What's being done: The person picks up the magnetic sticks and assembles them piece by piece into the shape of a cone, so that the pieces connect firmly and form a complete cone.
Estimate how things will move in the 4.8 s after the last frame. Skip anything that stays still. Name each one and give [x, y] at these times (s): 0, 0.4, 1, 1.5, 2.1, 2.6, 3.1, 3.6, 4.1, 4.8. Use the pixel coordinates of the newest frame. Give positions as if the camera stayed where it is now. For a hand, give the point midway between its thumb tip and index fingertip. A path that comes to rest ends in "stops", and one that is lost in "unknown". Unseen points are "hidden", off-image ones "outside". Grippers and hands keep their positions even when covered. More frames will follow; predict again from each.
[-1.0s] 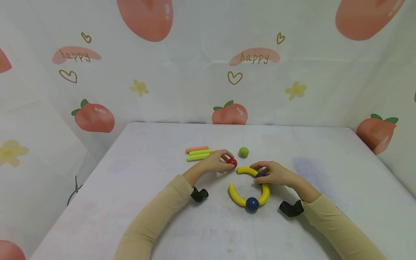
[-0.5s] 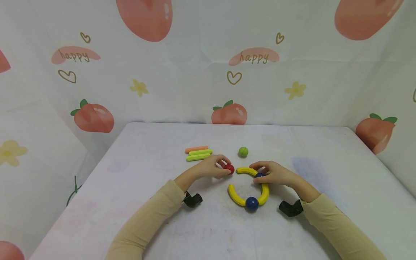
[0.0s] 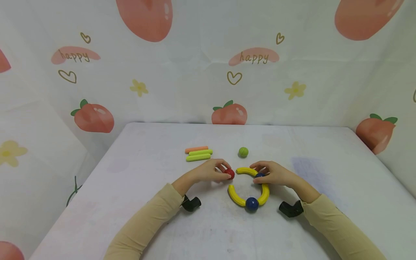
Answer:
red magnetic ball: [230, 174] [231, 177] [232, 178] [232, 177] [232, 176] [232, 175] [231, 171] [232, 164] [232, 164] [235, 162]
yellow magnetic ring with blue balls: [265, 195] [265, 195] [264, 194] [262, 195] [260, 197] [259, 197] [250, 197] [244, 193] [243, 192] [241, 190]
left hand: [229, 175] [229, 178] [231, 179] [230, 177] [231, 178] [230, 176] [229, 171] [229, 164] [222, 172] [225, 169]

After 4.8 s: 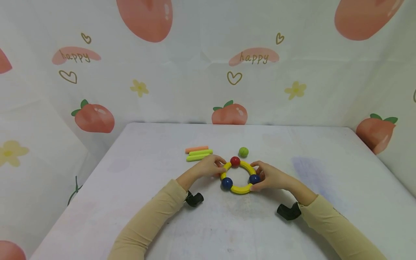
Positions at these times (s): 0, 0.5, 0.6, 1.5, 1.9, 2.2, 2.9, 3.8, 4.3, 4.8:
lime green magnetic stick: [198, 157] [198, 157] [198, 157] [198, 157] [203, 157] [202, 159] [203, 157] [217, 155] [223, 153] [228, 151]
left hand: [225, 169] [225, 169] [224, 168] [201, 152] [198, 155] [198, 159] [201, 157] [216, 153] [223, 152] [228, 151]

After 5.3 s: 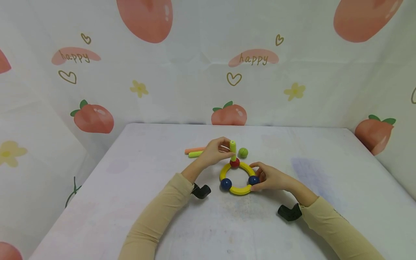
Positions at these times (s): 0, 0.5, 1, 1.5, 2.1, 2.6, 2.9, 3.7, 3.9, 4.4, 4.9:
red magnetic ball: [235, 164] [235, 164] [235, 164] [235, 164] [236, 164] [241, 163] [242, 163] [242, 163] [246, 163] [250, 165] [250, 165]
yellow magnetic ring with blue balls: [240, 191] [240, 191] [240, 191] [240, 191] [239, 191] [235, 190] [235, 189] [236, 190] [233, 187] [232, 185] [231, 185]
lime green magnetic stick: [233, 151] [235, 151] [236, 151] [236, 151] [237, 152] [243, 152] [243, 151] [244, 151] [248, 151] [252, 152] [252, 152]
left hand: [233, 151] [235, 151] [236, 151] [236, 151] [234, 152] [226, 153] [218, 152] [205, 148] [204, 148] [200, 150] [197, 154]

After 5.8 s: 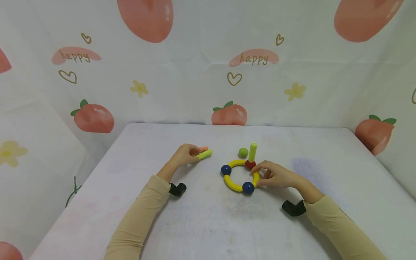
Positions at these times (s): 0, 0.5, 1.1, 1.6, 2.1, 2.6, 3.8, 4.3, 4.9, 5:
yellow magnetic ring with blue balls: [231, 185] [230, 184] [229, 184] [228, 183] [226, 182] [225, 182] stops
lime green magnetic stick: [203, 155] [206, 156] [211, 155] [214, 155] [217, 154] [221, 154] [225, 153] stops
left hand: [198, 156] [204, 155] [209, 155] [212, 156] [215, 156] [219, 156] [224, 155] stops
right hand: [253, 180] [253, 181] [252, 180] [252, 181] [252, 183] [251, 183] [252, 180] [251, 169] stops

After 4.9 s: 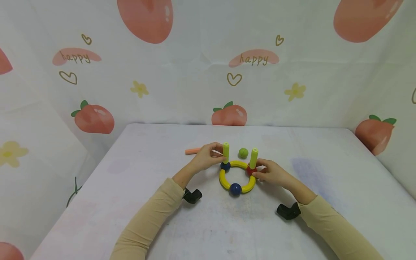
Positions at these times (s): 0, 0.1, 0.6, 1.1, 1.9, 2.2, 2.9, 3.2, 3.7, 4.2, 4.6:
red magnetic ball: [252, 170] [252, 171] [252, 174] [253, 177] [252, 180] [252, 180] [251, 183] stops
yellow magnetic ring with blue balls: [224, 181] [223, 181] [222, 176] [222, 172] [222, 170] [222, 170] [223, 169] stops
lime green magnetic stick: [254, 159] [254, 159] [255, 162] [255, 164] [255, 167] [255, 167] [254, 170] stops
lime green magnetic stick: [226, 153] [226, 152] [228, 150] [232, 149] [235, 149] [234, 149] [237, 149] stops
orange magnetic stick: [193, 151] [193, 151] [193, 151] [193, 151] [193, 151] [193, 151] [199, 151] [198, 152] [199, 153] [204, 155] [209, 156]
left hand: [224, 155] [224, 155] [222, 155] [212, 151] [200, 147] [195, 146] [193, 150] [193, 154] [193, 154] [198, 156] [203, 159]
right hand: [250, 171] [250, 172] [251, 175] [251, 178] [250, 181] stops

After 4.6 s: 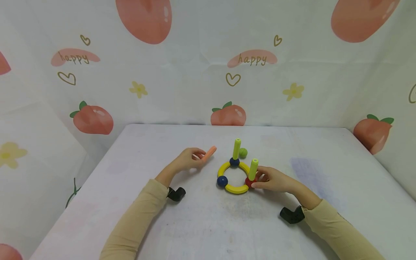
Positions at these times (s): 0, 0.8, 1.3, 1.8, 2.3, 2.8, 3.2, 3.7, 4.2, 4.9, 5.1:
red magnetic ball: [250, 183] [250, 183] [250, 183] [250, 183] [250, 183] [250, 183] [250, 183] [248, 184] [245, 185] [238, 188] [237, 188]
lime green magnetic stick: [254, 170] [254, 170] [254, 170] [254, 170] [254, 170] [254, 170] [254, 170] [252, 171] [248, 172] [240, 174] [239, 174]
orange magnetic stick: [208, 155] [211, 157] [214, 158] [219, 163] [222, 168] [222, 169] [222, 169] [222, 169] [219, 165] [215, 161] [214, 161]
left hand: [202, 159] [208, 163] [213, 163] [218, 169] [221, 173] [221, 174] [221, 177] [221, 178] [217, 175] [214, 172] [213, 171]
right hand: [250, 183] [249, 183] [248, 183] [248, 184] [248, 183] [248, 183] [248, 183] [248, 184] [246, 186] [242, 190] [240, 190]

